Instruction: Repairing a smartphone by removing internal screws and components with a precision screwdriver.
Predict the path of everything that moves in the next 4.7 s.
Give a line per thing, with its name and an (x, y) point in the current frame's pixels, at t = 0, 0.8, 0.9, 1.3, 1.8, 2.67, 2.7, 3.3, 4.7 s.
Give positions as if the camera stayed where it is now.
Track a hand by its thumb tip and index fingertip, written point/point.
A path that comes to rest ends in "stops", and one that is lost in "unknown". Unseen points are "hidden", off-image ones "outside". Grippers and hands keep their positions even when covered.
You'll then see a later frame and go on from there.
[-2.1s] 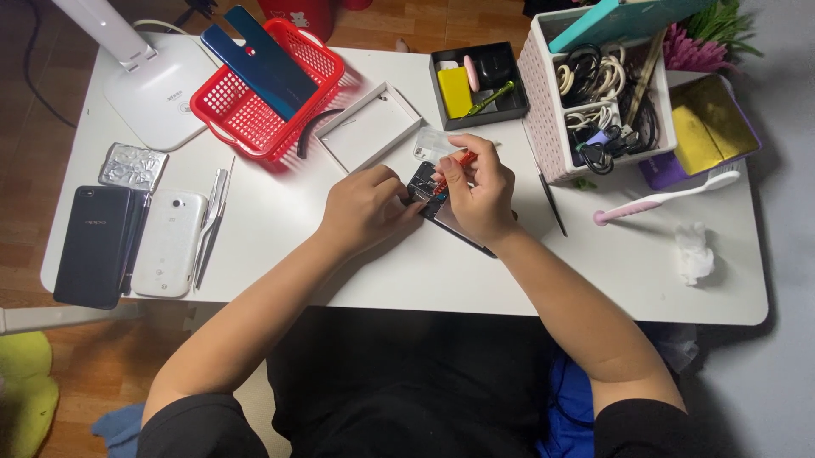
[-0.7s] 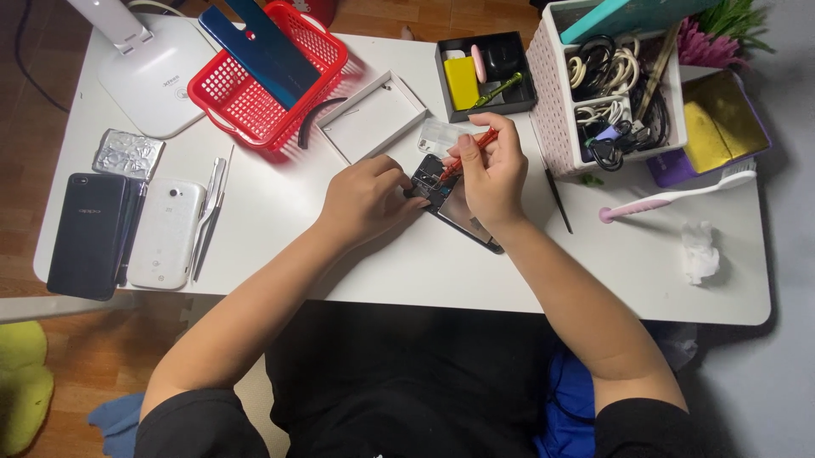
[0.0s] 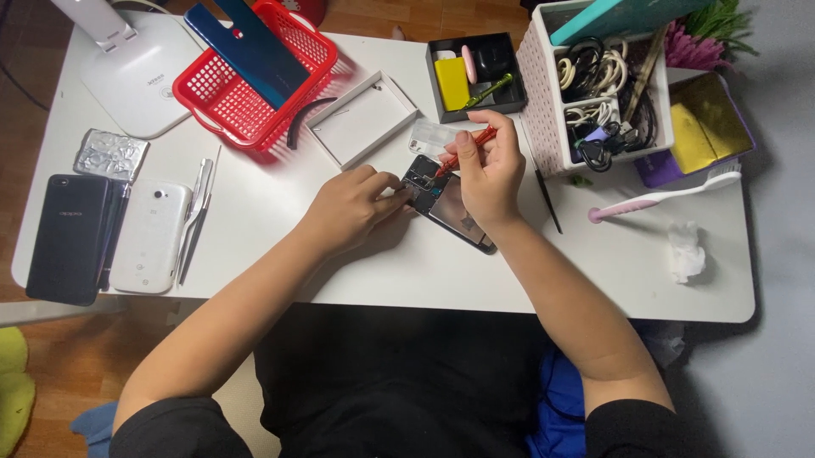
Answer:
red precision screwdriver: (461, 155) (456, 159) (453, 162) (452, 162) (451, 164) (464, 153) (467, 150) (460, 122) (468, 121)
left hand: (404, 203)/(405, 198) (404, 211)/(403, 203) (403, 211)/(401, 204) (403, 211)/(403, 205) (414, 213)/(408, 194) (410, 207)/(415, 199) (410, 208)/(416, 199) (424, 211)/(429, 175) (410, 188)/(410, 185)
right hand: (465, 133)/(472, 118) (453, 144)/(457, 128) (449, 148)/(454, 132) (447, 152)/(452, 135) (447, 151)/(451, 134) (463, 142)/(475, 119) (467, 140)/(479, 115) (466, 107)/(469, 93) (481, 98)/(492, 73)

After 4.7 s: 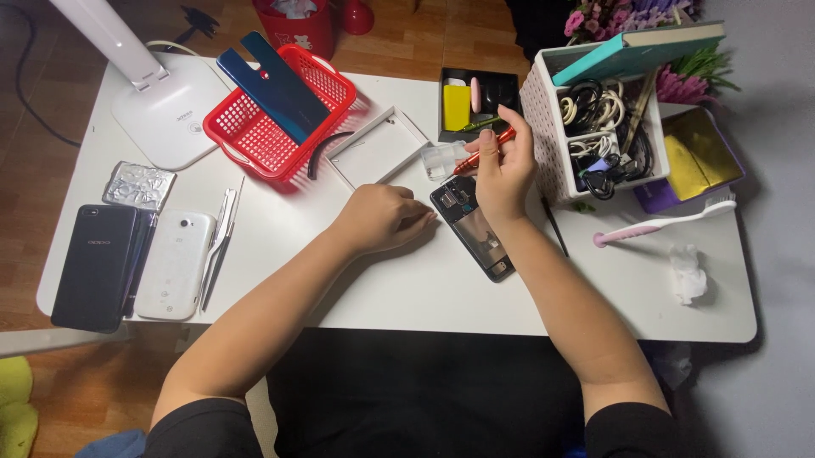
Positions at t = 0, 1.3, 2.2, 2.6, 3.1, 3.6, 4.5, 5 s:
red precision screwdriver: (480, 154) (473, 163) (460, 179) (457, 180) (461, 176) (458, 170) (463, 168) (462, 161)
right hand: (493, 133)/(502, 112) (478, 137)/(483, 120) (443, 179)/(444, 145) (437, 182)/(443, 148) (442, 174)/(448, 141) (451, 171)/(448, 130) (457, 161)/(465, 137) (465, 153)/(479, 143)

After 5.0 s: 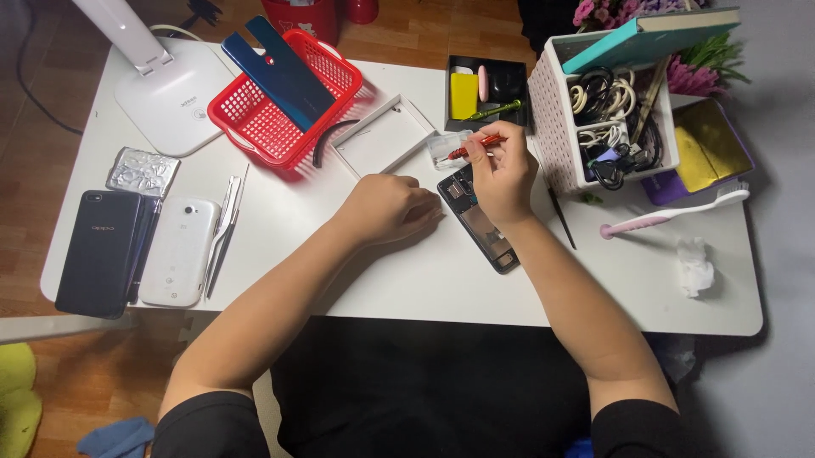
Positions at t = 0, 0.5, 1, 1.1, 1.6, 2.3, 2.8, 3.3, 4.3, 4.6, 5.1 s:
red precision screwdriver: (470, 149) (471, 146) (485, 144) (488, 143) (492, 144) (486, 155) (485, 155) (486, 156) (485, 157) (486, 157) (474, 163)
right hand: (473, 141)/(487, 131) (472, 139)/(485, 130) (493, 132)/(502, 122) (500, 129)/(507, 117) (506, 128)/(512, 113) (498, 132)/(496, 113) (497, 132)/(493, 114) (498, 131)/(495, 113) (496, 132)/(493, 115) (495, 131)/(493, 114) (481, 142)/(470, 113)

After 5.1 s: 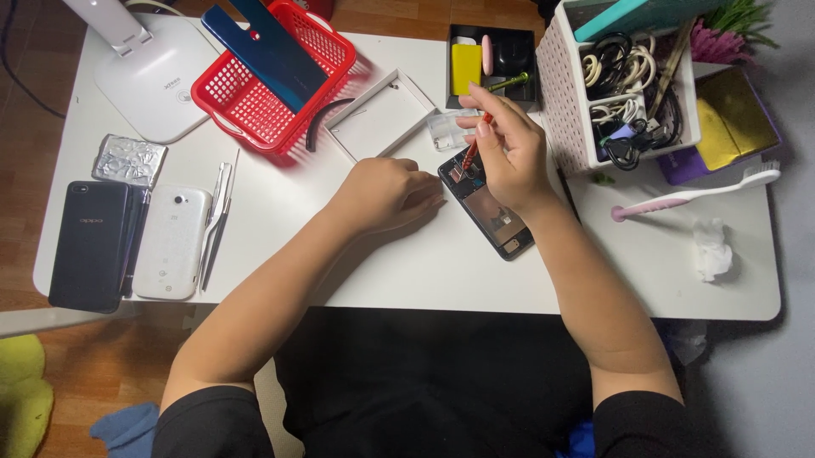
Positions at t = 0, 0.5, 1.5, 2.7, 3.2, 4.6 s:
right hand: (483, 121)/(471, 89) (460, 141)/(441, 114) (459, 143)/(450, 112) (453, 138)/(453, 118) (458, 134)/(473, 106) (463, 125)/(484, 131)

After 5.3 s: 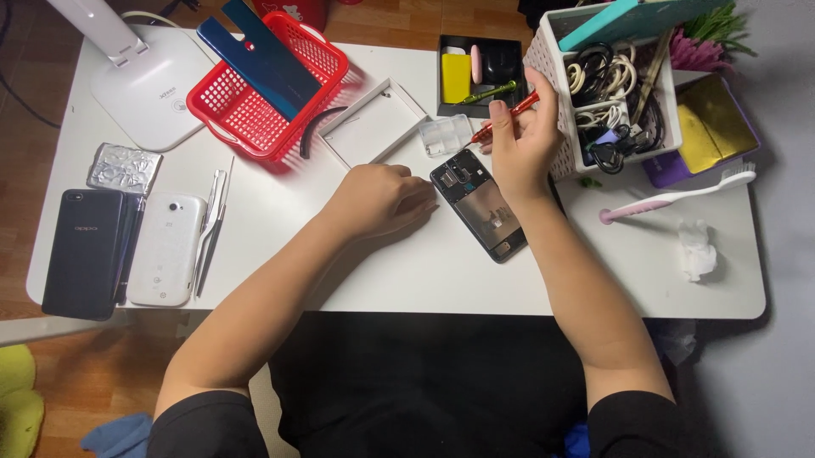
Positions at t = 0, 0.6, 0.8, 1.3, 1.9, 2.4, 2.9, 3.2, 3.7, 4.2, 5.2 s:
right hand: (498, 100)/(524, 71) (495, 103)/(514, 79) (497, 103)/(513, 81) stops

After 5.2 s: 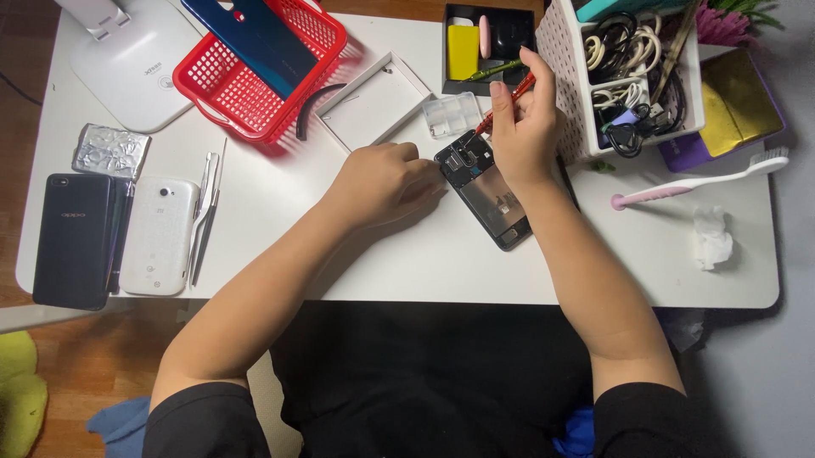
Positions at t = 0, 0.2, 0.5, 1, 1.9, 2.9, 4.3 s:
left hand: (437, 188)/(435, 174) (446, 191)/(447, 163) (452, 193)/(458, 162) stops
right hand: (498, 84)/(520, 56) (500, 82)/(521, 55) (502, 83)/(521, 57) (500, 85)/(519, 57) (508, 79)/(524, 59) stops

